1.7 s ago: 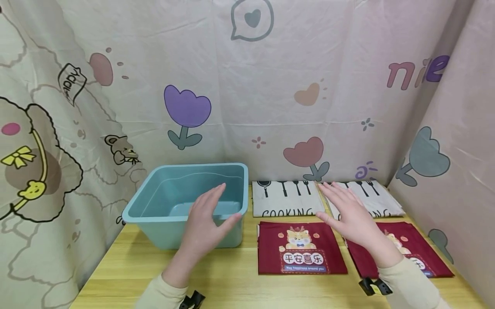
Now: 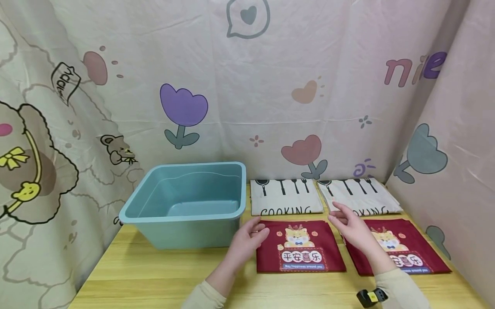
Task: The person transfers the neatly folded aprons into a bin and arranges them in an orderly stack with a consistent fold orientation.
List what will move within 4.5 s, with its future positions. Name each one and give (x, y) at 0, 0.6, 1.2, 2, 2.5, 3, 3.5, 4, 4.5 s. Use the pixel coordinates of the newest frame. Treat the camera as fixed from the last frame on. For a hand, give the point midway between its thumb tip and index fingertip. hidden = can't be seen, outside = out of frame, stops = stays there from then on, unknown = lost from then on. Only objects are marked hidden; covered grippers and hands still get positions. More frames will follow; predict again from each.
folded red apron with cartoon dog: (299, 245) (299, 245) (299, 245) (299, 245) (299, 245) (300, 245) (303, 242) (310, 234) (320, 224)
left hand: (260, 225) (256, 231) (256, 234) (253, 235) (255, 239) (254, 239) (255, 237) (259, 229) (265, 218)
right hand: (328, 212) (330, 226) (330, 232) (329, 234) (329, 234) (328, 233) (332, 229) (342, 223) (351, 212)

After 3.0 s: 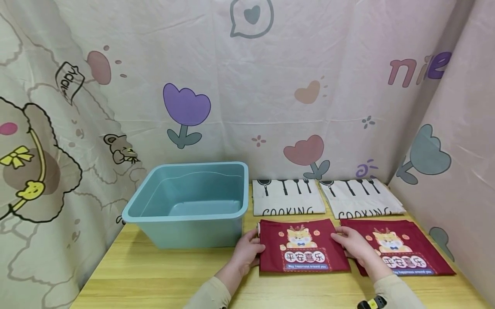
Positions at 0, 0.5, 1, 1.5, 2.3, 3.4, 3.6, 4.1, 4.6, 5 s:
folded red apron with cartoon dog: (302, 245) (305, 242) (312, 235) (323, 224) (317, 206) (256, 181) (244, 179) (223, 177) (211, 177) (202, 178)
left hand: (256, 239) (257, 237) (262, 229) (268, 218) (259, 196) (199, 171) (187, 170) (168, 167) (157, 166) (150, 167)
right hand: (331, 234) (335, 230) (345, 223) (354, 212) (354, 191) (295, 168) (283, 167) (260, 165) (244, 166) (234, 166)

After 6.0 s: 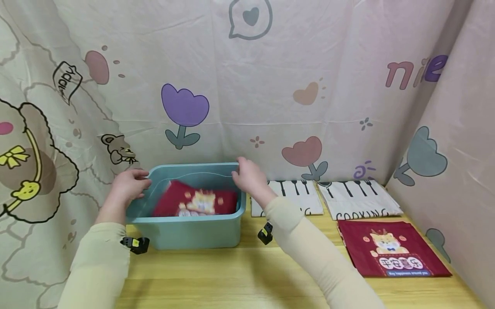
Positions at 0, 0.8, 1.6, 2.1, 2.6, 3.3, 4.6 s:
left hand: (143, 178) (156, 184) (172, 192) (189, 197) (209, 204) (242, 208) (289, 214)
right hand: (229, 167) (236, 174) (260, 187) (274, 194) (289, 200) (314, 204) (372, 207)

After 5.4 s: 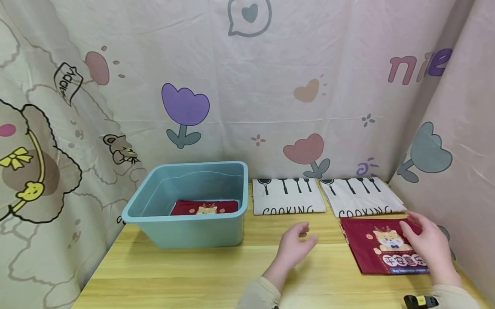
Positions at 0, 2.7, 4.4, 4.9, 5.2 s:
folded red apron with cartoon dog: (395, 245) (387, 250) (370, 225) (366, 216) (362, 213)
left hand: (310, 232) (342, 245) (320, 219) (315, 209) (310, 204)

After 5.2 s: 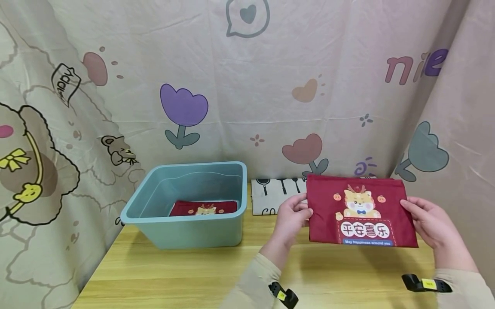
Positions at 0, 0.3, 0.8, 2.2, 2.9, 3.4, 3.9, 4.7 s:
folded red apron with cartoon dog: (360, 212) (353, 206) (335, 198) (277, 184) (252, 180) (232, 177) (218, 176) (198, 177)
left hand: (309, 204) (300, 198) (281, 191) (221, 176) (195, 172) (175, 169) (162, 168) (145, 169)

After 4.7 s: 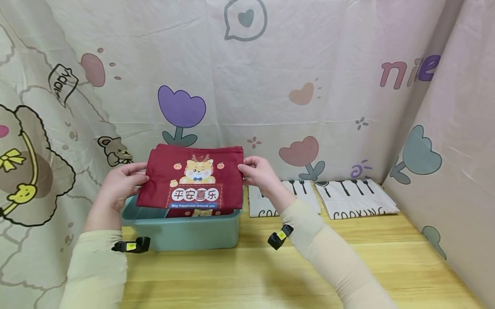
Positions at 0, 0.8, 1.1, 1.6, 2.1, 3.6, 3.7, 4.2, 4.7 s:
folded red apron with cartoon dog: (195, 179) (190, 183) (192, 186) (192, 198) (208, 208) stops
right hand: (233, 168) (224, 174) (224, 176) (226, 172) (232, 165) (273, 194) (275, 195) (283, 202) (285, 209)

